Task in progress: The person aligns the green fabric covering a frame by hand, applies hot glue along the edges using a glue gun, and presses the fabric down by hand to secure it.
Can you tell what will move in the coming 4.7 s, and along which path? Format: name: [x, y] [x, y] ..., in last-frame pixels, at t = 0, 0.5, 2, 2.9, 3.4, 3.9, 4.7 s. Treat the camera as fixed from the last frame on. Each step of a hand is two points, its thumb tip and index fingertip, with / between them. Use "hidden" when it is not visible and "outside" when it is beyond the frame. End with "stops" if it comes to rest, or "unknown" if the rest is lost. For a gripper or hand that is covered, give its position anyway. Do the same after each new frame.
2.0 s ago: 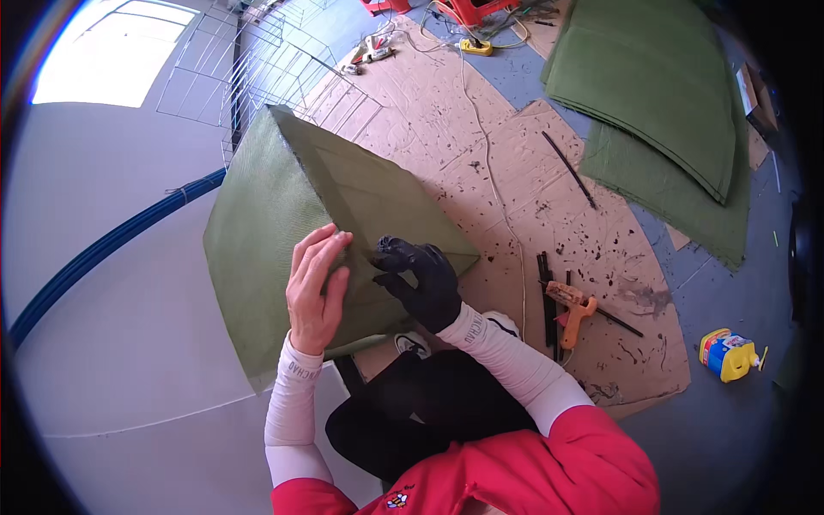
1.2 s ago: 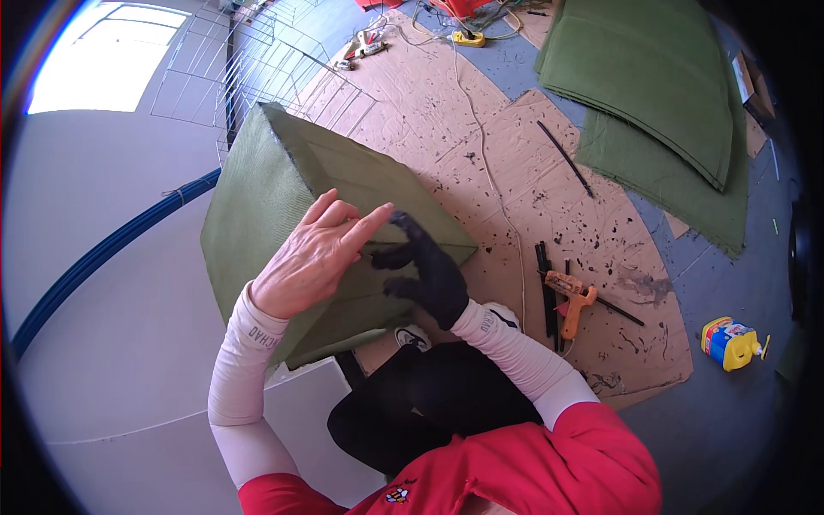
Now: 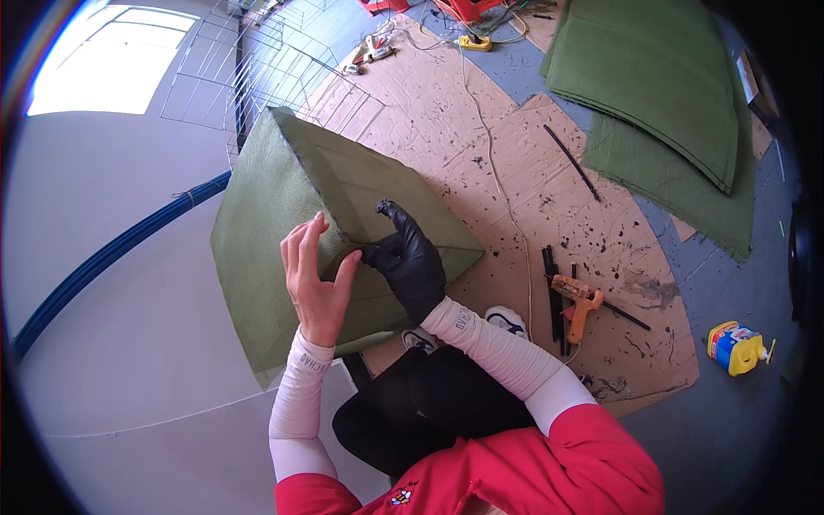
green fabric-covered wire frame box: [328, 238] [332, 238] [317, 247] [321, 239] [324, 237] [324, 239] [305, 219]
left hand: [352, 255]/[326, 216] [353, 246]/[357, 244] [355, 247]/[337, 189] [372, 265]/[368, 257] [366, 265]/[372, 253] [375, 263]/[377, 240] [379, 286]/[392, 271]
right hand: [365, 256]/[385, 210] [374, 254]/[384, 217] [361, 242]/[375, 188] [385, 258]/[378, 223] [369, 270]/[377, 223] [372, 271]/[377, 224] [285, 103]/[283, 102]

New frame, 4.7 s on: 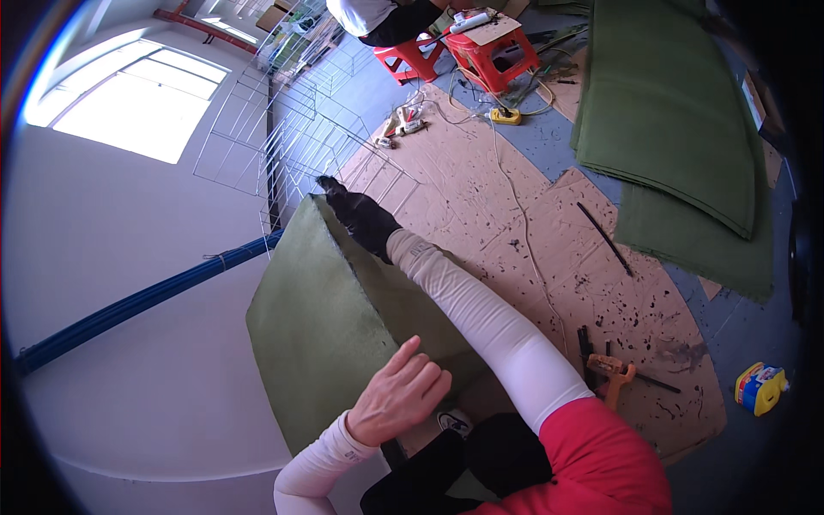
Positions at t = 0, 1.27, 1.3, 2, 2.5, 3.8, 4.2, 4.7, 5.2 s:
green fabric-covered wire frame box: [354, 322] [366, 313] [368, 313] [364, 320] [356, 322] [372, 324] [377, 326] [384, 331] [391, 334]
left hand: [429, 390]/[443, 378] [433, 393]/[438, 378] [432, 390]/[435, 377] [423, 392]/[427, 378] [411, 385]/[396, 357] [413, 376]/[410, 357] [403, 372]/[402, 350] [406, 355]/[406, 348] [405, 355]/[403, 352]
right hand: [329, 195]/[325, 189] [425, 268]/[409, 254] [437, 287]/[421, 269] [431, 359]/[411, 298] [439, 363]/[412, 317] [432, 392]/[419, 355] [424, 404]/[411, 345] [446, 360]/[438, 304] [417, 342]/[406, 329]

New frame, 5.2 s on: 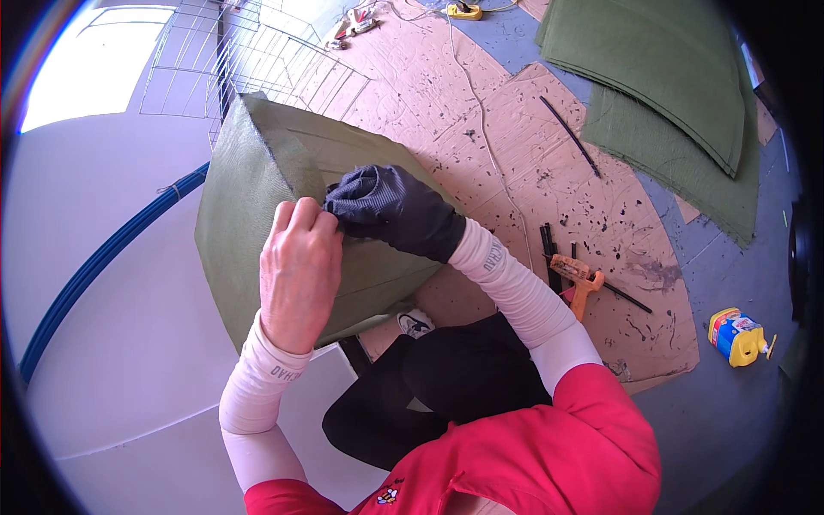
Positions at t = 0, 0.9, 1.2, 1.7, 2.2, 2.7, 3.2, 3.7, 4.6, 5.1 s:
green fabric-covered wire frame box: [315, 219] [319, 221] [320, 220] [309, 215] [305, 217] [291, 215] [306, 202] [292, 208] [285, 246] [317, 239]
left hand: [331, 240]/[327, 237] [326, 230]/[328, 230] [330, 229]/[331, 231] [346, 229]/[346, 229] [351, 246]/[348, 244] [346, 263]/[343, 248] [351, 276]/[341, 260] [352, 275]/[340, 252] [380, 296]/[369, 277] [338, 272]/[330, 256]
right hand: [347, 227]/[334, 213] [378, 210]/[382, 149] [367, 223]/[359, 166] [370, 223]/[364, 171] [377, 211]/[370, 170] [292, 102]/[287, 92] [269, 130]/[267, 114] [353, 148]/[341, 132] [367, 237]/[349, 209] [354, 227]/[345, 211]

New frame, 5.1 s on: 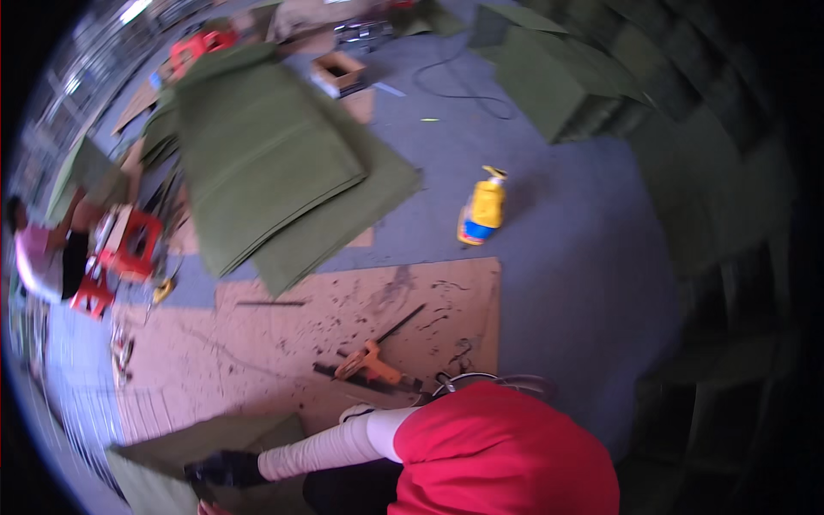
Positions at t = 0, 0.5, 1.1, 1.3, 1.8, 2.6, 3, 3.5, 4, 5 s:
green fabric-covered wire frame box: [206, 466] [216, 438] [219, 439] [220, 439] [223, 441] [221, 444] [225, 441] [220, 488] [207, 484] [191, 479]
left hand: [222, 470]/[213, 466] [196, 452]/[187, 455] [196, 444]/[189, 446] [194, 451]/[188, 455] [197, 444]/[181, 443] [186, 442]/[180, 442] [185, 436]/[178, 439] [199, 451]/[194, 453] [213, 441]/[200, 443] [225, 468]/[210, 458]
right hand: [222, 451]/[212, 446] [205, 444]/[202, 440] [201, 439]/[196, 432] [201, 446]/[195, 439] [204, 441]/[193, 429] [200, 437]/[190, 411] [203, 436]/[193, 406] [228, 415]/[216, 406] [224, 423]/[210, 412] [231, 450]/[212, 442]

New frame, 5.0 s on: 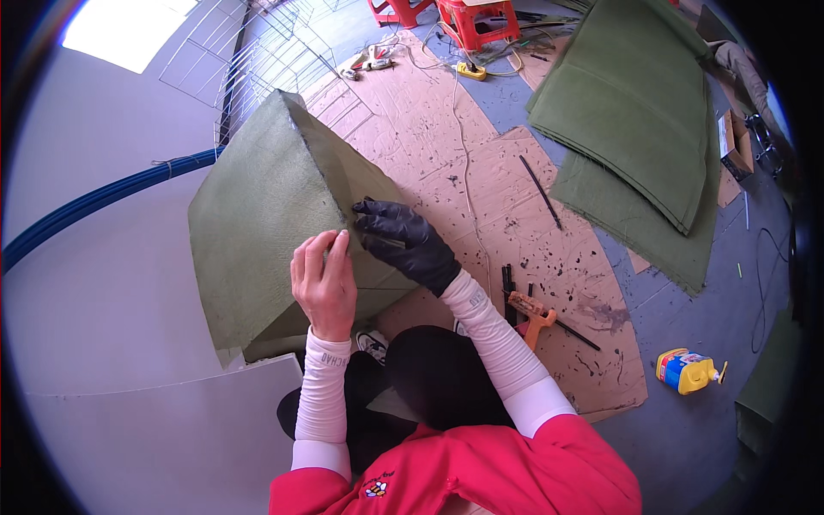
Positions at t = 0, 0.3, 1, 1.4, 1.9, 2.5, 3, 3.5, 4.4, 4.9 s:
green fabric-covered wire frame box: [294, 225] [297, 226] [309, 224] [313, 219] [317, 223] [319, 227] [322, 229] [323, 230] [323, 230] [330, 230]
left hand: [343, 254]/[344, 234] [344, 254]/[344, 233] [332, 243]/[348, 215] [340, 240]/[351, 231] [331, 244]/[347, 234] [328, 249]/[356, 239] [333, 238]/[388, 202] [335, 238]/[390, 200] [335, 237]/[381, 195] [332, 236]/[381, 199]
right hand: [369, 247]/[362, 221] [354, 268]/[354, 229] [345, 248]/[362, 202] [344, 249]/[357, 205] [404, 234]/[397, 209] [389, 246]/[395, 216] [341, 262]/[376, 207] [340, 249]/[368, 202] [343, 238]/[367, 198] [337, 258]/[382, 198]

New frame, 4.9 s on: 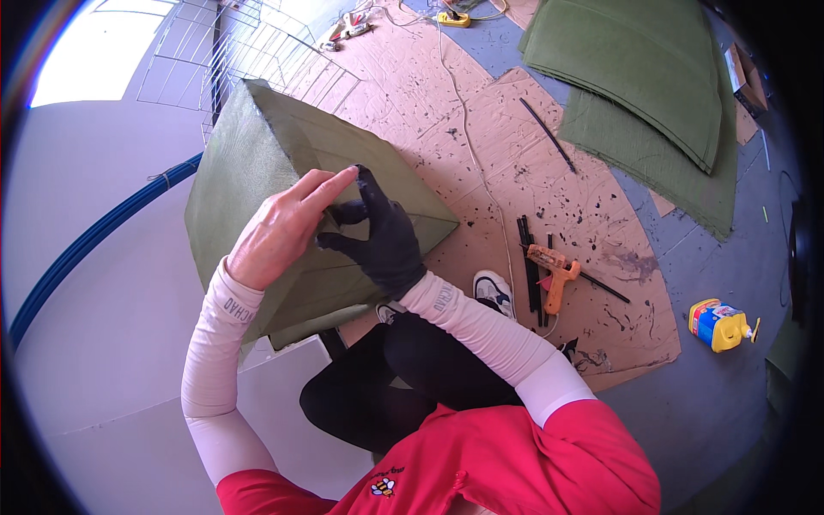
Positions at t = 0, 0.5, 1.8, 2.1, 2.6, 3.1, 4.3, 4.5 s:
green fabric-covered wire frame box: [304, 214] [289, 219] [281, 241] [274, 242] [262, 242] [283, 219] [328, 214] [315, 207]
orange hot glue gun: [558, 268] [558, 268] [558, 268] [558, 268] [558, 268] [558, 268] [567, 269] [587, 265]
left hand: [308, 219]/[350, 170] [315, 217]/[352, 163] [259, 323]/[253, 322] [252, 333]/[246, 332] [291, 231]/[285, 209] [316, 216]/[321, 202] [311, 213]/[314, 207] [309, 216]/[312, 210]
right hand: [319, 241]/[357, 167] [319, 224]/[354, 162] [365, 165]/[387, 117] [350, 174]/[380, 131] [343, 198]/[368, 150] [331, 217]/[365, 145] [567, 285]/[569, 281] [581, 291]/[578, 267]

